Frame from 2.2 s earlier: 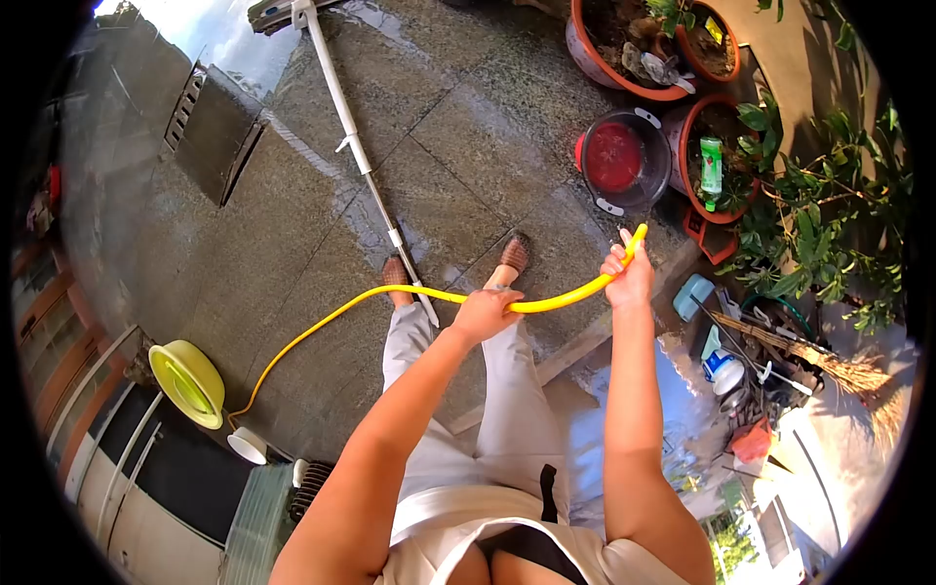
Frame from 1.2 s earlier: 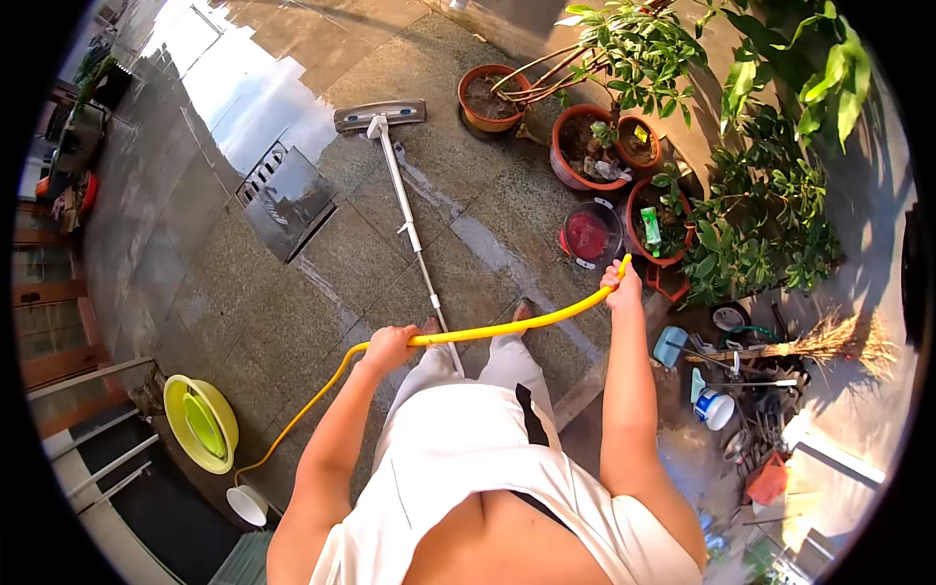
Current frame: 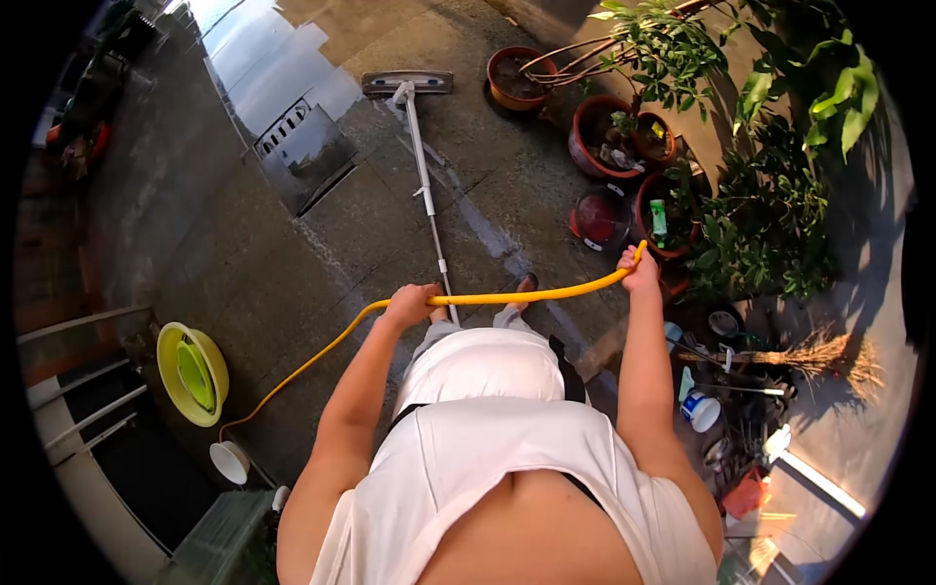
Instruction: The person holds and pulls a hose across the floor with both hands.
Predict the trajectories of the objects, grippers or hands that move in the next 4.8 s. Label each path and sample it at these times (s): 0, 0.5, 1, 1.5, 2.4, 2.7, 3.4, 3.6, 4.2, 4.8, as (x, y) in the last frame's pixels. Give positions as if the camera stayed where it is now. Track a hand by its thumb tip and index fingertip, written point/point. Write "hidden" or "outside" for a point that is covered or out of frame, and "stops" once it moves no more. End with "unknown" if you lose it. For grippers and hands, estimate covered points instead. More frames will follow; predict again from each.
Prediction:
yellow garden hose: (461, 300) (471, 296) (456, 286) (445, 283) (373, 298) (372, 299) (375, 296) (447, 288) (477, 291) (489, 291)

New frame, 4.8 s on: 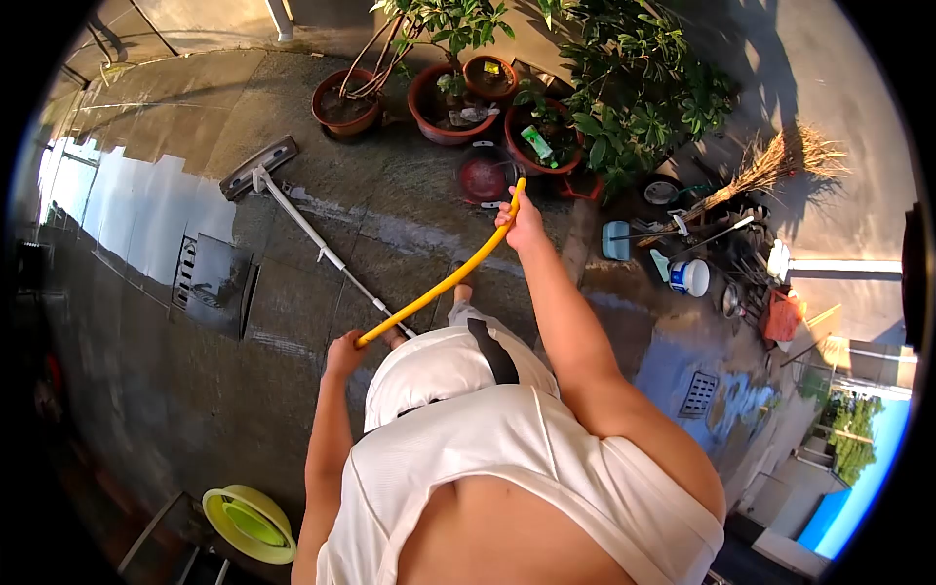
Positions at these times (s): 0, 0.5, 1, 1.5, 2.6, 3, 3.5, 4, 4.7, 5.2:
yellow garden hose: (402, 314) (336, 358) (333, 391) (326, 329) (278, 342) (256, 356) (253, 391) (196, 374) (115, 349) (75, 256)
white-handled flat mop: (323, 247) (323, 247) (323, 247) (323, 247) (324, 251) (301, 226) (297, 248) (245, 195) (154, 151) (130, 128)
left hand: (367, 346)/(363, 335) (405, 316)/(398, 313) (418, 300)/(414, 304) (396, 286)/(393, 293) (314, 360)/(313, 362) (282, 360)/(283, 364) (228, 382)/(234, 386) (153, 334)/(162, 339) (103, 289)/(111, 293) (85, 196)/(88, 201)
right hand: (522, 189)/(510, 189) (495, 193)/(478, 193) (515, 187)/(501, 195) (410, 214)/(400, 224) (372, 313)/(377, 309) (294, 252)/(295, 243) (407, 306)/(401, 277) (307, 220)/(301, 200) (170, 153)/(180, 150) (125, 132)/(131, 128)

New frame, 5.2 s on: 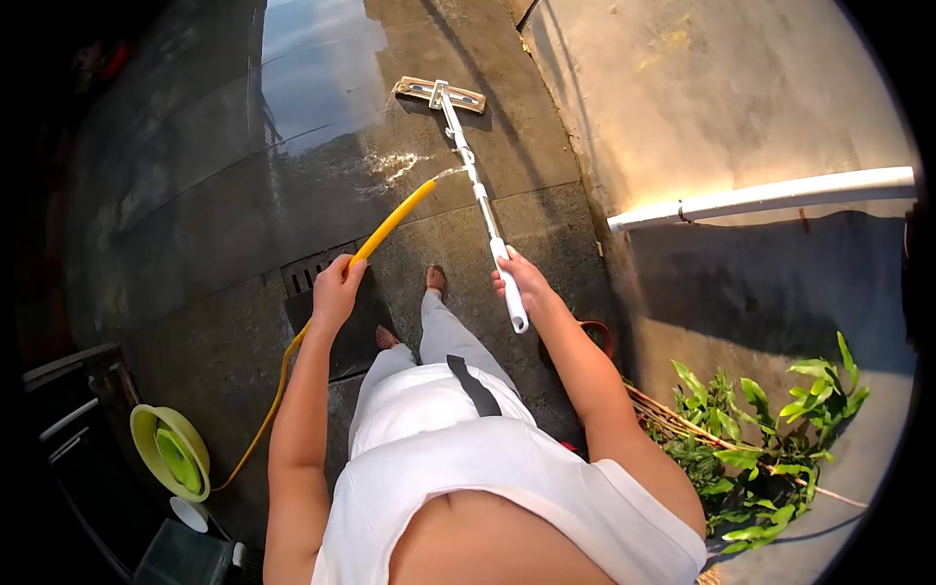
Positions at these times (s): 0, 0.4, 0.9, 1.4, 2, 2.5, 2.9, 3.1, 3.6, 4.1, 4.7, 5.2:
yellow garden hose: (285, 366) (305, 308) (453, 356) (558, 247) hidden hidden hidden hidden hidden (428, 371) (449, 367) (406, 391)
white-handled flat mop: (472, 173) (532, 186) (577, 342) (650, 284) (631, 295) (633, 285) (627, 280) (632, 280) (614, 290) (628, 295) (585, 379) (656, 268)
left hand: (361, 263)/(356, 268) (431, 245)/(422, 245) (538, 305)/(529, 298) (560, 256)/(562, 238) (584, 209)/(569, 221) (564, 198)/(551, 198) (570, 202)/(563, 201) (567, 200)/(557, 199) (542, 195)/(530, 194) (547, 198)/(533, 196) (572, 257)/(562, 253) (546, 197)/(532, 197)
right hand: (496, 258)/(499, 249) (554, 283)/(556, 268) (541, 502)/(552, 484) (620, 377)/(624, 359) (605, 430)/(609, 413) (611, 432)/(614, 415) (604, 420)/(607, 402) (607, 418)/(610, 402) (584, 424)/(591, 407) (595, 402)/(598, 388) (565, 538)/(574, 524) (646, 375)/(647, 361)

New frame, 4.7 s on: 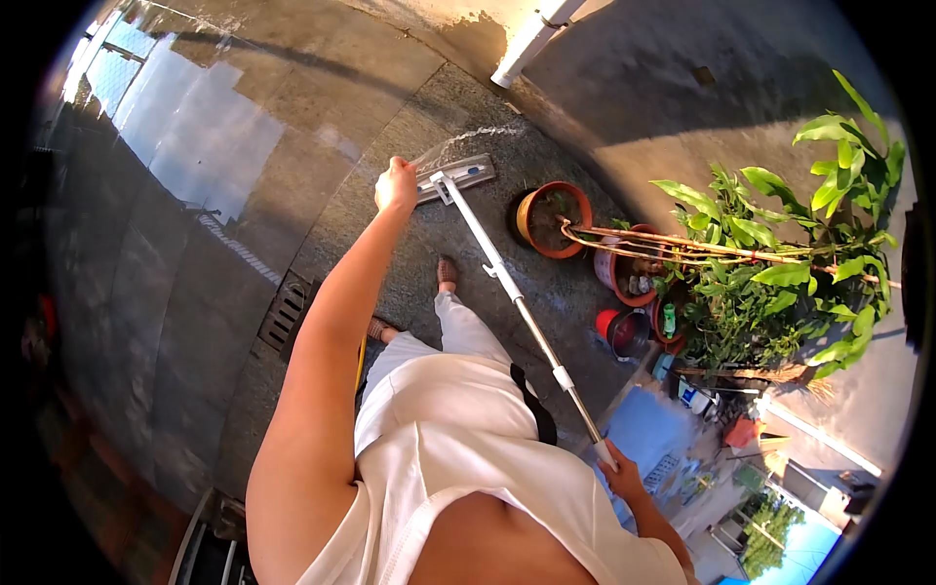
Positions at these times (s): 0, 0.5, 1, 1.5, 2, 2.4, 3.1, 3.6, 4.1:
yellow garden hose: (361, 363) (320, 419) (277, 480) (201, 373) (160, 368) (149, 329) (163, 361) (180, 415) (188, 440)
white-handled flat mop: (512, 290) (477, 133) (368, 67) (321, 90) (252, 16) (212, 19) (160, 155) (95, 210) (83, 247)
left hand: (413, 166)/(404, 168) (332, 137)/(324, 147) (250, 133)/(248, 143) (181, 122)/(182, 130) (138, 151)/(139, 158) (131, 189)/(134, 198) (131, 265)/(136, 270) (135, 361)/(142, 363) (163, 425)/(170, 423)
right hand: (600, 466)/(607, 443) (593, 241)/(591, 219) (422, 113)/(427, 100) (463, 184)/(465, 158) (308, 30)/(315, 12) (251, 28)/(254, 12) (228, 68)/(205, 76) (111, 156)/(115, 151) (75, 194)/(76, 187)

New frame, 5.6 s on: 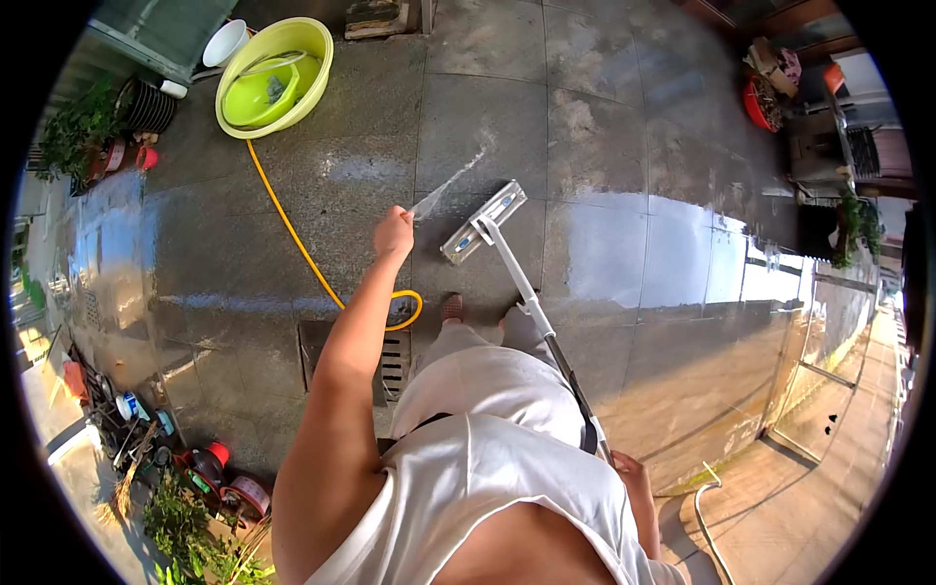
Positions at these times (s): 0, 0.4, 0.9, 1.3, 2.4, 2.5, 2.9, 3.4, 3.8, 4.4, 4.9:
yellow garden hose: (325, 285) (357, 255) (399, 209) (353, 145) (376, 181) (381, 180) (399, 161) (385, 197) (376, 205) (448, 151) (594, 65)
white-handled flat mop: (538, 314) (607, 247) (579, 129) (579, 77) (459, 18) (450, 23) (502, 30) (474, 42) (362, 113) (431, 83) (517, 49)
left hand: (410, 212)/(401, 216) (452, 163)/(442, 168) (472, 126)/(462, 132) (461, 74)/(452, 81) (408, 162)/(410, 176) (415, 166)/(416, 179) (426, 152)/(427, 167) (398, 193)/(402, 206) (382, 214)/(389, 225) (401, 223)/(401, 249) (760, 246)/(745, 269)
right hand: (607, 462)/(608, 450) (679, 364)/(677, 354) (645, 200)/(642, 192) (696, 148)/(687, 148) (560, 3)/outside (547, 9)/(531, 6) (608, 9)/(593, 8) outside/(553, 2) (436, 71)/(425, 75) (504, 46)/(495, 53) (585, 22)/(578, 28)

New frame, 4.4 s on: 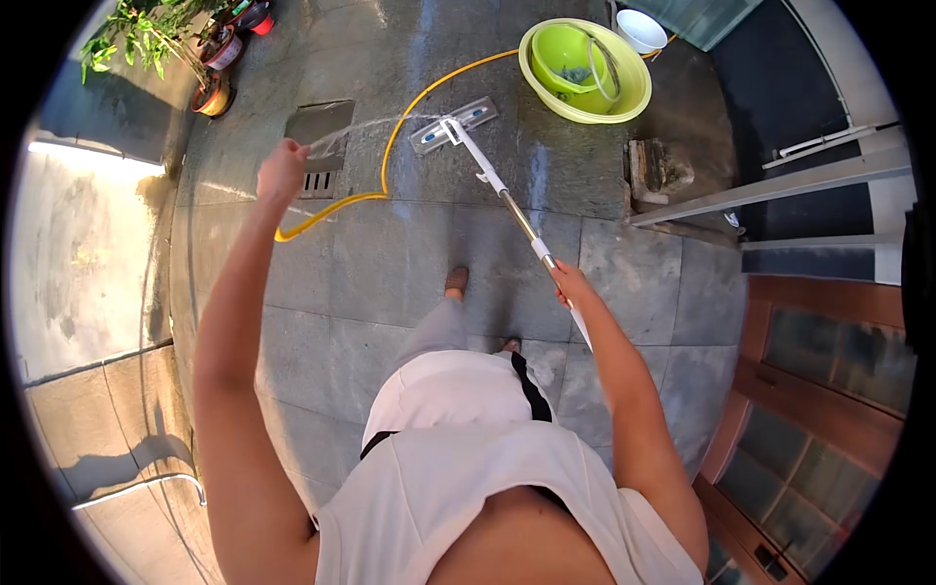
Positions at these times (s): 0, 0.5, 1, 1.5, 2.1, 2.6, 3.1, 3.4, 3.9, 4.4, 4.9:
yellow garden hose: (385, 190) (439, 321) (465, 329) (477, 283) (476, 287) (500, 275) (526, 278) (539, 272) (507, 241) (439, 181) (428, 161)
white-handled flat mop: (503, 193) (546, 282) (564, 335) (537, 313) (531, 288) (543, 216) (611, 261) (635, 262) (569, 243) (448, 147) (419, 93)
left hand: (306, 147)/(297, 152) (164, 334)/(171, 338) (348, 251)/(344, 252) (357, 225)/(357, 230) (348, 247)/(348, 252) (360, 250)/(361, 256) (374, 288)/(374, 295) (417, 244)/(412, 251) (399, 188)/(394, 196) (335, 148)/(334, 156) (313, 124)/(313, 132)
right hand: (551, 269)/(548, 262) (596, 366)/(589, 359) (624, 446)/(625, 428) (582, 434)/(593, 414) (569, 410)/(581, 397) (581, 312)/(585, 302) (661, 380)/(663, 367) (687, 381)/(688, 369) (660, 363)/(655, 348) (508, 223)/(510, 220) (470, 143)/(473, 143)

